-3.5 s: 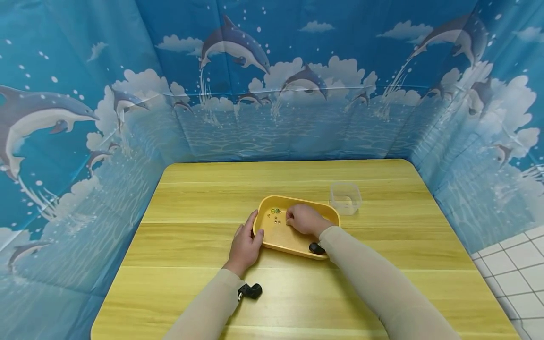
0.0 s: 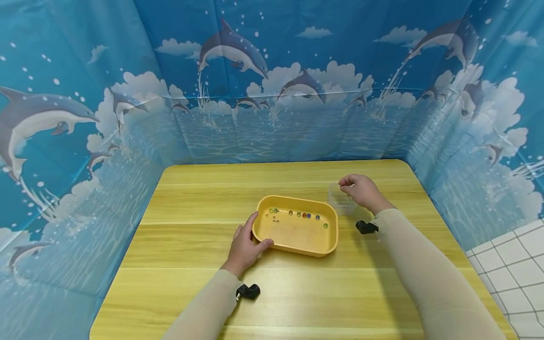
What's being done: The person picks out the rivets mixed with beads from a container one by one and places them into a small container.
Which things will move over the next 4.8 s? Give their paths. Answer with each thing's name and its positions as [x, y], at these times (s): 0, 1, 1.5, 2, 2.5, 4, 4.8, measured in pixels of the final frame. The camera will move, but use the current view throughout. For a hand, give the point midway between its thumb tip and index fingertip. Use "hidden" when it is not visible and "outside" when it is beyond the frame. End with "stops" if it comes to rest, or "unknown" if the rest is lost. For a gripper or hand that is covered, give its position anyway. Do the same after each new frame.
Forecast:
right hand: [349, 187] [325, 187] [307, 197] [292, 206] [286, 214] [281, 225] [281, 223]

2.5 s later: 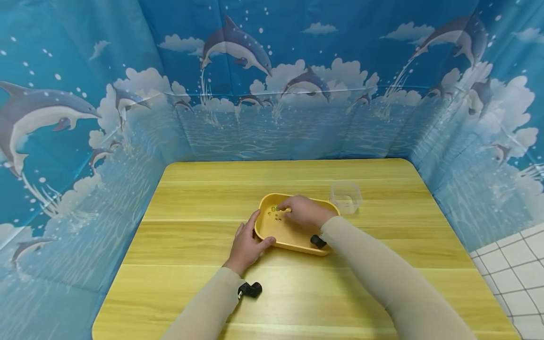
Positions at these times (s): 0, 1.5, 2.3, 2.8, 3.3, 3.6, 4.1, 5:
right hand: [289, 213] [283, 224] [283, 222] stops

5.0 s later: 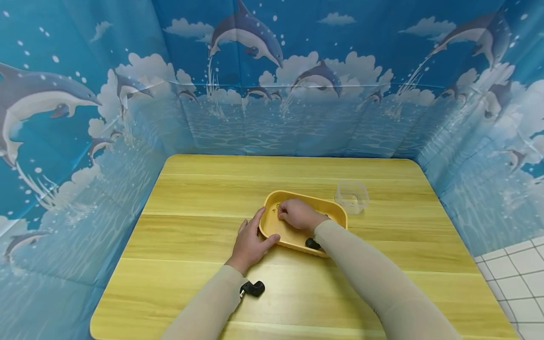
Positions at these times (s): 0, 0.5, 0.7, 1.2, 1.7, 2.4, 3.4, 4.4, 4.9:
small metal rivet: [280, 218] [281, 212] [284, 206] [311, 192] [342, 187] hidden hidden hidden hidden
right hand: [288, 218] [291, 214] [295, 208] [320, 193] [352, 188] [360, 188] [300, 203] [288, 218] [287, 221]

